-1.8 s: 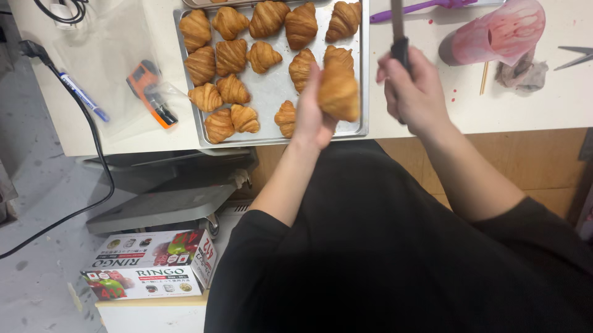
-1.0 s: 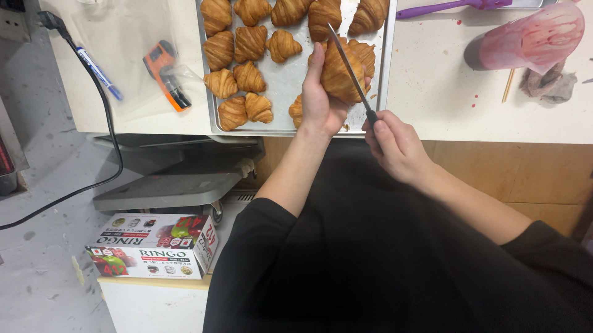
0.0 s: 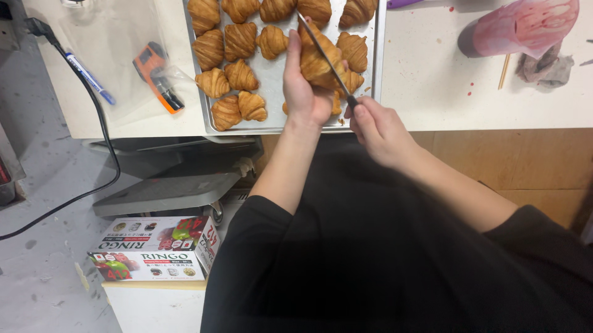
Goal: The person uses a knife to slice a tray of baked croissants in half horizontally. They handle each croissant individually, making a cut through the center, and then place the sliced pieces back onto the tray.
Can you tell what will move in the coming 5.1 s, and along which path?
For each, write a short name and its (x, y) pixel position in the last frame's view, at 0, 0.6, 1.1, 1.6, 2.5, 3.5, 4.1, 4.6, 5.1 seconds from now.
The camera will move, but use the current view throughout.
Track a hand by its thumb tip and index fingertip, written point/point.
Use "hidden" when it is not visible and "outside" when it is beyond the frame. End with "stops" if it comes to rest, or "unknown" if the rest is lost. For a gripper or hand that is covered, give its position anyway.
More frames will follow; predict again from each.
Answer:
black-handled knife: (337, 76) (335, 77) (341, 92) (341, 96) (381, 116) (405, 107) (404, 91) (423, 64) (427, 56)
golden croissant: (320, 57) (320, 56) (319, 56) (318, 56) (282, 85) stops
golden croissant: (272, 42) (272, 42) (272, 42) (272, 42) (272, 42) (281, 34) (308, 58) (388, 86) (402, 90)
left hand: (289, 38)/(312, 23) (289, 34)/(310, 16) (286, 35)/(315, 19) (283, 36)/(316, 21) (272, 77)/(271, 74) (295, 47)/(269, 16) (285, 48)/(310, 48) (383, 103)/(366, 58) (359, 69)/(373, 63)
right hand: (358, 110)/(351, 121) (350, 102)/(345, 115) (347, 101)/(344, 115) (347, 103)/(345, 113) (399, 127)/(395, 145) (423, 126)/(411, 142) (425, 114)/(413, 131) (424, 93)/(413, 100) (409, 93)/(413, 93)

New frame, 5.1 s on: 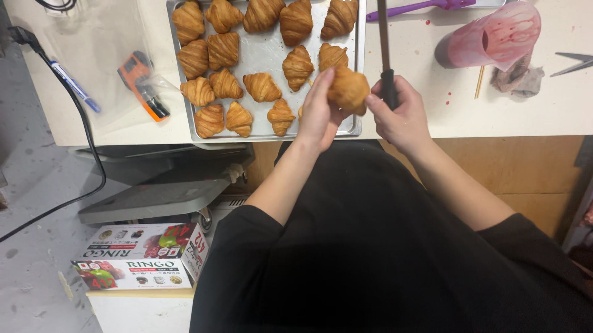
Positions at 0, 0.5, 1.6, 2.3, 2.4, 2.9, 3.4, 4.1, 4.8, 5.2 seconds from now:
black-handled knife: (386, 60) (344, 91) (332, 91) (331, 94) (329, 88) (329, 94) (327, 97) (324, 95) (382, 115) (382, 112)
golden croissant: (348, 90) (328, 69) (313, 65) (312, 65) (317, 64) (312, 63) (310, 66) (308, 67) (278, 60) (278, 60)
large golden croissant: (262, 14) (262, 14) (262, 14) (262, 14) (262, 14) (262, 14) (262, 14) (262, 14) (262, 14) (276, 17)
left hand: (325, 72)/(341, 67) (301, 46)/(331, 49) (276, 36)/(310, 35) (275, 41)/(308, 38) (283, 39)/(316, 37) (273, 37)/(309, 34) (274, 41)/(308, 38) (272, 43)/(305, 39) (283, 34)/(260, 31) (273, 33)/outside
right hand: (371, 95)/(376, 95) (361, 122)/(352, 129) (349, 119)/(343, 128) (344, 116)/(340, 122) (341, 110)/(338, 117) (343, 115)/(339, 123) (339, 113)/(336, 122) (336, 110)/(335, 121) (399, 131)/(392, 146) (398, 132)/(392, 148)

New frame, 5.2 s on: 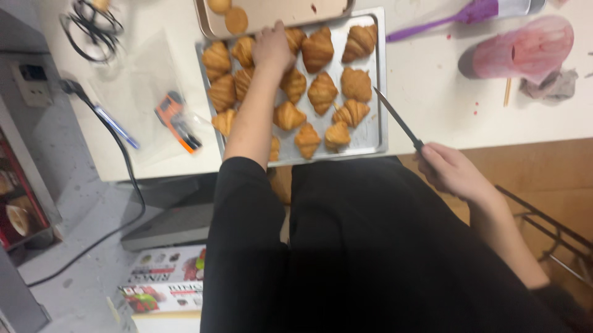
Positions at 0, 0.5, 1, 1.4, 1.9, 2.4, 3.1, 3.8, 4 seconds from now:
black-handled knife: (406, 130) (424, 99) (418, 91) (419, 110) (413, 120) (391, 114) (389, 116) (383, 118) (383, 119)
large golden croissant: (291, 40) (335, 71) (407, 132) (439, 138) (439, 126) (407, 118) (401, 110) (390, 100) (389, 98)
left hand: (289, 55)/(278, 22) (324, 95)/(322, 62) (348, 90)/(372, 84) (372, 81)/(404, 79) (373, 73)/(396, 76) (350, 64)/(374, 59) (346, 65)/(368, 47) (343, 62)/(369, 48) (341, 59)/(369, 48)
right hand: (425, 149)/(419, 164) (440, 116)/(413, 133) (387, 135)/(407, 116) (427, 147)/(411, 149) (428, 150)/(409, 156) (408, 141)/(394, 150) (403, 138)/(390, 149) (392, 129)/(385, 139) (394, 131)/(386, 141)

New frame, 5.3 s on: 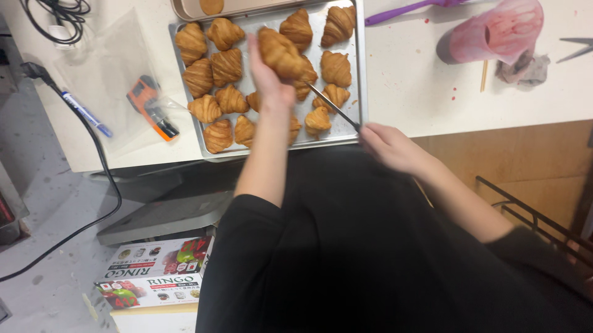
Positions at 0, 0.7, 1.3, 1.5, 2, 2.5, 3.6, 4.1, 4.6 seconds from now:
black-handled knife: (347, 119) (371, 104) (381, 77) (360, 54) (404, 63) (377, 98) (360, 86) (359, 96) (352, 86)
large golden croissant: (281, 54) (263, 43) stops
golden croissant: (225, 33) (230, 27) (251, 32) (324, 82) (354, 89) (374, 88) (364, 80) (360, 75) (353, 66)
left hand: (250, 39)/(271, 35) (248, 43)/(230, 17) (262, 56)/(243, 20) (320, 111)/(321, 67) (319, 70)/(343, 67) (327, 55)/(355, 51) (323, 44)/(345, 38) (318, 43)/(343, 35) (308, 38)/(335, 28)
right hand: (363, 130)/(364, 146) (385, 117)/(380, 137) (387, 97)/(379, 111) (349, 97)/(351, 86) (394, 95)/(386, 95) (395, 132)/(379, 140) (375, 116)/(367, 124) (374, 121)/(367, 130) (366, 108)/(363, 119)

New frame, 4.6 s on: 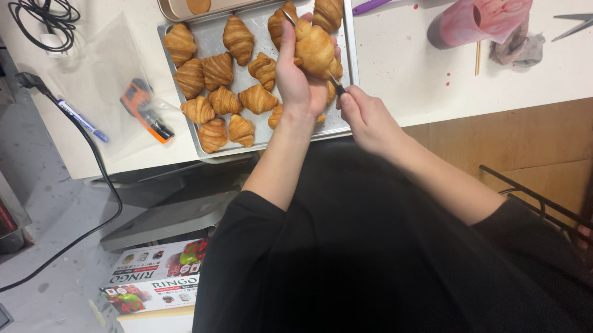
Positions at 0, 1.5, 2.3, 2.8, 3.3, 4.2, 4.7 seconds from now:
black-handled knife: (329, 75) (327, 97) (321, 89) (337, 73) (323, 46) (342, 46) (357, 53)
golden croissant: (315, 50) (285, 55) (292, 59) (293, 76) (288, 77) (214, 28) (222, 44)
left hand: (281, 28)/(309, 17) (248, 36)/(279, 29) (261, 39)/(290, 38) (256, 56)/(295, 58) (304, 81)/(302, 61) (236, 37)/(213, 19) (250, 90)/(221, 47)
right hand: (344, 96)/(343, 109) (341, 110)/(343, 124) (334, 101)/(336, 115) (337, 111)/(343, 106) (314, 90)/(320, 73) (333, 83)/(339, 76) (345, 89)/(349, 83)

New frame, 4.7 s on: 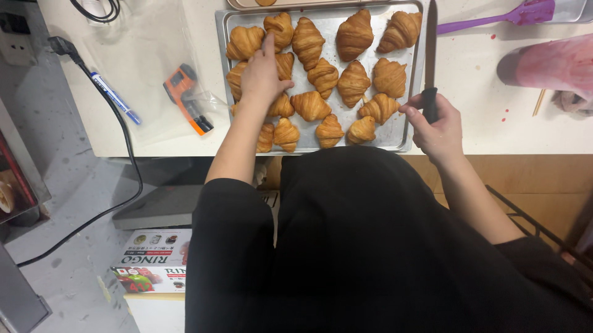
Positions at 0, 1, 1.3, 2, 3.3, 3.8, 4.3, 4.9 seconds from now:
black-handled knife: (430, 74) (478, 78) (476, 73) (409, 136) (386, 111) (385, 125) (379, 119) (373, 121)
large golden croissant: (281, 67) (412, 141) (423, 143) (389, 113) (379, 100) (370, 95) (369, 94) (361, 90)
left hand: (292, 86)/(269, 34) (376, 117)/(379, 100) (395, 119)/(407, 106) (360, 83)/(393, 88) (349, 78)/(368, 56) (339, 72)/(361, 49) (339, 73)/(361, 50) (330, 70)/(355, 55)
right hand: (408, 109)/(412, 103) (432, 123)/(446, 104) (441, 104)/(448, 88) (425, 174)/(401, 170) (401, 145)/(388, 144) (398, 151)/(385, 148) (389, 139)/(378, 136) (383, 139)/(374, 141)

